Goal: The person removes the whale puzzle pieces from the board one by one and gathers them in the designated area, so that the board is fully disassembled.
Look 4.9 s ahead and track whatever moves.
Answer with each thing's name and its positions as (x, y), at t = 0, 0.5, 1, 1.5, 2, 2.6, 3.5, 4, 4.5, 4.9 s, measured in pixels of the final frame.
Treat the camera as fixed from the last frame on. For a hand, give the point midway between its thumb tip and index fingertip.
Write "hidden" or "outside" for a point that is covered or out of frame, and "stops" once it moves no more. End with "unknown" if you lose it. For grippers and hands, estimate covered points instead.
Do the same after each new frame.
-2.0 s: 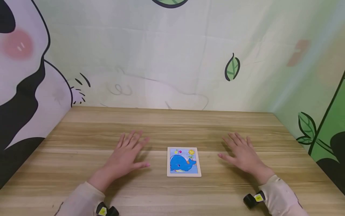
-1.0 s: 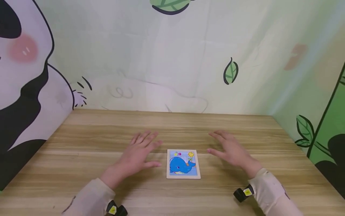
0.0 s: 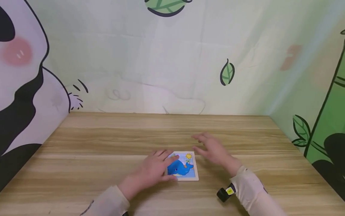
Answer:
left hand: (176, 162) (181, 170) (184, 177) (184, 178) unknown
right hand: (188, 139) (182, 143) (175, 146) (172, 149) (170, 152) (170, 152) (170, 153) (170, 153) (170, 152) (169, 150)

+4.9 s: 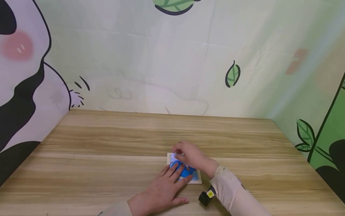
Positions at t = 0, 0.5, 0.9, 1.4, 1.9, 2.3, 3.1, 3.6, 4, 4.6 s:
light blue corner puzzle piece with whale head patch: (174, 158) (176, 157) (181, 153) (192, 151) (201, 153) (204, 155) (204, 157) stops
right hand: (172, 151) (172, 150) (178, 145) (187, 143) (195, 145) (199, 147) (199, 149) (198, 149) (198, 149) (197, 145)

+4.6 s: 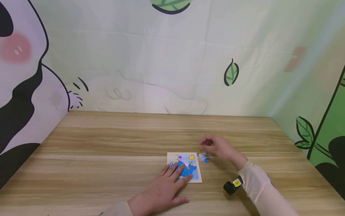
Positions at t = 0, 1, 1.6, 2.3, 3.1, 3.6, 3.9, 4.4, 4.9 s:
right hand: (197, 144) (182, 149) (179, 153) (179, 154) (179, 154) (179, 154) (179, 153) (179, 153) (180, 151)

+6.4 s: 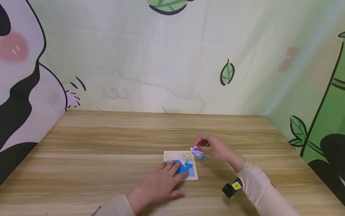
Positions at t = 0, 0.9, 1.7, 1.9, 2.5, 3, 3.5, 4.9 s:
puzzle piece with pink dot: (197, 151) (209, 153) (211, 155) (211, 155) (210, 154) (210, 155) hidden hidden
left hand: (185, 176) (186, 174) (184, 168) stops
right hand: (192, 145) (204, 147) (205, 148) (204, 147) (203, 148) (201, 146) (194, 147) (183, 151)

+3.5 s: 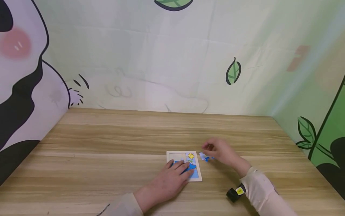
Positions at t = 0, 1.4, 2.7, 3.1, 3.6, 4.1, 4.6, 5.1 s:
puzzle piece with yellow sun: (191, 157) (191, 157) (191, 156) (191, 156) (191, 156) (193, 156) (200, 152) (210, 149)
right hand: (198, 147) (187, 152) (186, 152) (187, 151) (187, 150) (188, 148) (196, 144) (205, 142)

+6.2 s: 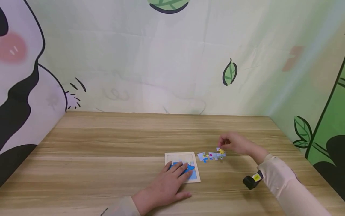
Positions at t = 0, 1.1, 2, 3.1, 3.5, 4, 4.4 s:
right hand: (214, 144) (216, 149) (209, 147) (201, 150) (197, 152) (190, 157) (187, 160)

